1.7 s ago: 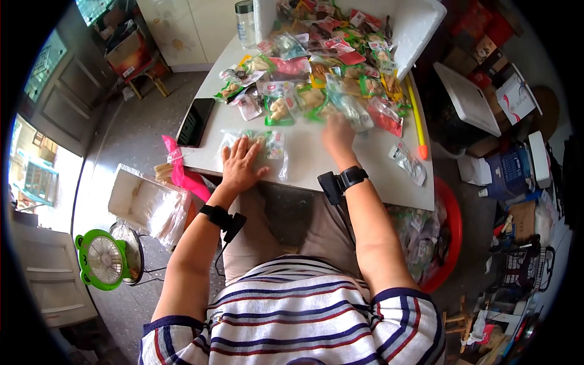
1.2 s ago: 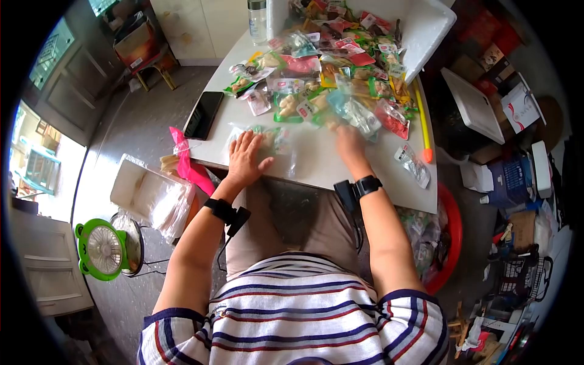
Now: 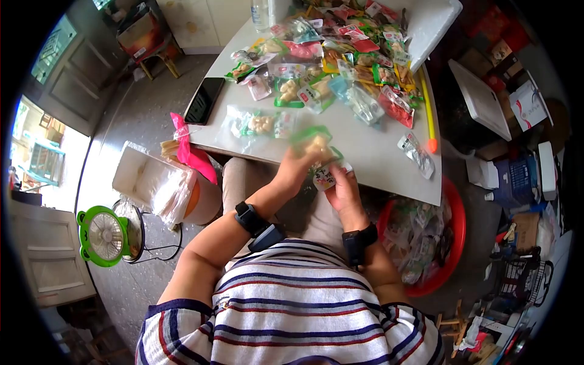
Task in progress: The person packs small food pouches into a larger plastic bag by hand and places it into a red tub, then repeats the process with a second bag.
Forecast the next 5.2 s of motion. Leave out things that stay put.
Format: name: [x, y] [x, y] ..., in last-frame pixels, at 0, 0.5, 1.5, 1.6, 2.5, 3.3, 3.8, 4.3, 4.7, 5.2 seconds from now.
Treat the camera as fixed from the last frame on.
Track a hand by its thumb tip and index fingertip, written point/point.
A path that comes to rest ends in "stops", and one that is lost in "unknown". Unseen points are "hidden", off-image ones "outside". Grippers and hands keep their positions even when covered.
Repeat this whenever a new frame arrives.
clear plastic bag: [257, 126] [260, 127] [258, 131] [258, 131] [257, 136] [257, 142] [317, 199] [399, 234] [431, 236] [426, 244]
green-edged food pouch: [262, 124] [262, 124] [256, 128] [256, 127] [255, 128] [253, 138] [314, 207] [396, 231] [424, 238] [420, 246]
green-edged food pouch: [319, 155] [341, 144] [297, 137] [288, 136] [256, 145] [247, 146] [311, 210] [391, 233] [417, 240] [414, 247]
left hand: [318, 149]/[319, 138] [296, 151]/[287, 143] [296, 146]/[292, 147] [293, 146]/[289, 147] [286, 173]/[282, 169] [254, 158]/[258, 148] [288, 172]/[302, 166] [293, 204]/[297, 199] [282, 206]/[284, 202] [279, 200]/[281, 197]
right hand: [334, 165]/[330, 154] [352, 148]/[352, 140] [309, 138]/[305, 133] [298, 141]/[294, 136] [284, 152]/[279, 152] [304, 131]/[298, 123] [344, 181]/[347, 175] [398, 233]/[399, 230] [433, 236]/[433, 237] [439, 242]/[439, 241]

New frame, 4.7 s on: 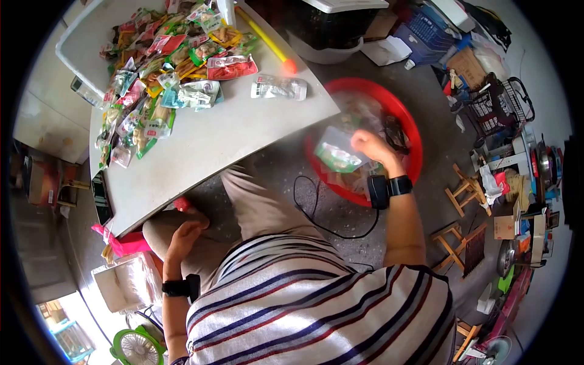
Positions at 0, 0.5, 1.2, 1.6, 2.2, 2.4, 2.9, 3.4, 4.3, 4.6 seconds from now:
clear plastic bag: [340, 150] [359, 155] [378, 156] hidden hidden hidden hidden hidden hidden hidden
green-edged food pouch: [339, 155] [356, 160] [376, 158] hidden hidden hidden hidden hidden hidden hidden
green-edged food pouch: [339, 160] [355, 163] [375, 162] hidden hidden hidden hidden hidden hidden hidden
clear plastic bag: hidden hidden hidden hidden hidden [142, 277] [136, 280] [109, 283] [138, 188] [138, 183]
left hand: [199, 230]/[199, 225] [195, 226]/[196, 222] [192, 225]/[193, 222] [137, 244]/[138, 240] [140, 282]/[135, 282] [143, 282]/[143, 282] [137, 290]/[134, 289] [111, 295]/[111, 295] [164, 189]/[167, 190] [146, 188]/[149, 189]
right hand: [353, 145]/[353, 145] [376, 140]/[375, 139] [400, 144]/[400, 141] [325, 120]/[325, 116] [253, 137]/[249, 132] [242, 142]/[239, 139] [229, 155]/[226, 152] [209, 171]/[208, 169] [162, 179]/[162, 181] [163, 171]/[162, 176]

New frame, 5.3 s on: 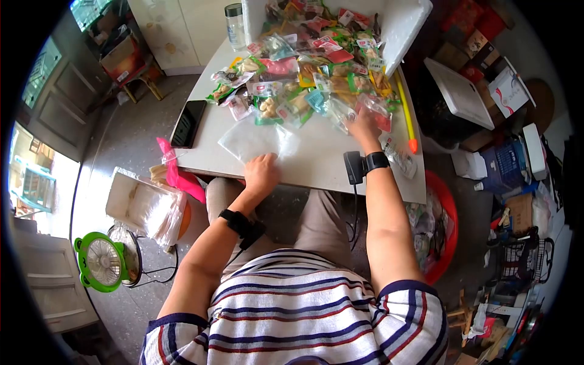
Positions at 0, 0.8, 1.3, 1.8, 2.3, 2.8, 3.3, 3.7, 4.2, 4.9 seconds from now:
clear plastic bag: [258, 142] [259, 146] [264, 149] [281, 152] [276, 156] [272, 153] [267, 152] [263, 152] [255, 148] [255, 148]
light blue and silver food pouch: [334, 109] [331, 159] [319, 180] [290, 156] [285, 158] [277, 153] [269, 152] [262, 149] [251, 145] [250, 144]
light blue and silver food pouch: hidden [347, 116] [347, 116] [347, 116] [347, 116] [347, 116] [347, 116] [347, 116] [347, 116] [331, 141]
left hand: [275, 167]/[274, 159] [278, 168]/[274, 164] [277, 169]/[276, 164] [280, 170]/[282, 160] [275, 170]/[276, 166] [270, 172]/[270, 167] [273, 180]/[271, 175] stops
right hand: [347, 120]/[362, 110] [353, 168]/[353, 167] [340, 178]/[340, 176] [315, 159]/[312, 153] [305, 164]/[301, 159] [300, 155]/[297, 152] [294, 161]/[295, 156] [298, 156]/[293, 155] [319, 141]/[322, 137] [345, 161]/[343, 157]

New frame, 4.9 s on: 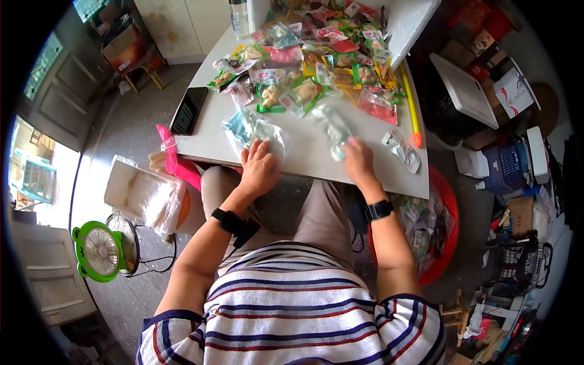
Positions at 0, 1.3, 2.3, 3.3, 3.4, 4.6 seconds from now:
light blue and silver food pouch: [334, 130] [324, 147] [316, 159] [333, 161] [328, 158] [243, 144]
left hand: [276, 169]/[274, 162] [274, 170]/[272, 164] [315, 167]/[320, 160] [286, 166]/[280, 164] [283, 164]/[280, 163] [281, 168]/[278, 169]
right hand: [348, 151]/[346, 147] [351, 155]/[350, 146] [338, 184]/[341, 176] [364, 167]/[362, 166] [359, 166]/[357, 164] [281, 159]/[276, 160]

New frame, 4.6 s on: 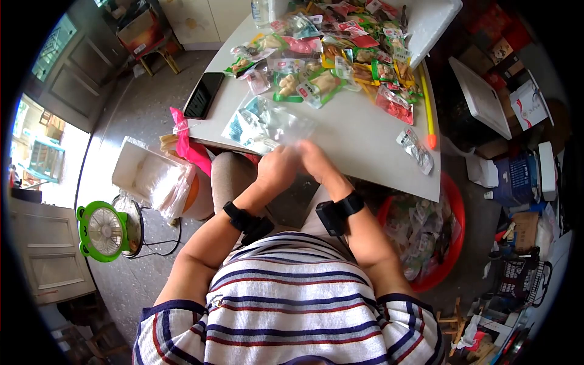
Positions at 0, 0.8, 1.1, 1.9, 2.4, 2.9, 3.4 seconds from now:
clear plastic bag: [269, 126] [273, 122] [305, 170] [448, 199] [434, 225] [431, 243] [473, 241]
light blue and silver food pouch: [267, 117] [279, 118] [304, 168] [452, 191] [441, 216] [436, 238] [477, 239]
light blue and silver food pouch: [258, 130] [267, 126] [296, 178] [428, 202] [419, 227] [419, 244] [464, 240]
left hand: [295, 158]/[292, 158] [269, 141]/[276, 132] [281, 147]/[292, 143] [290, 196]/[294, 192] [282, 198]/[283, 195] stops
right hand: [295, 149]/[289, 150] [331, 147]/[331, 140] [334, 167]/[348, 132] [450, 214]/[450, 209] [445, 241]/[444, 238] [435, 254]/[434, 255] [468, 260]/[467, 262]

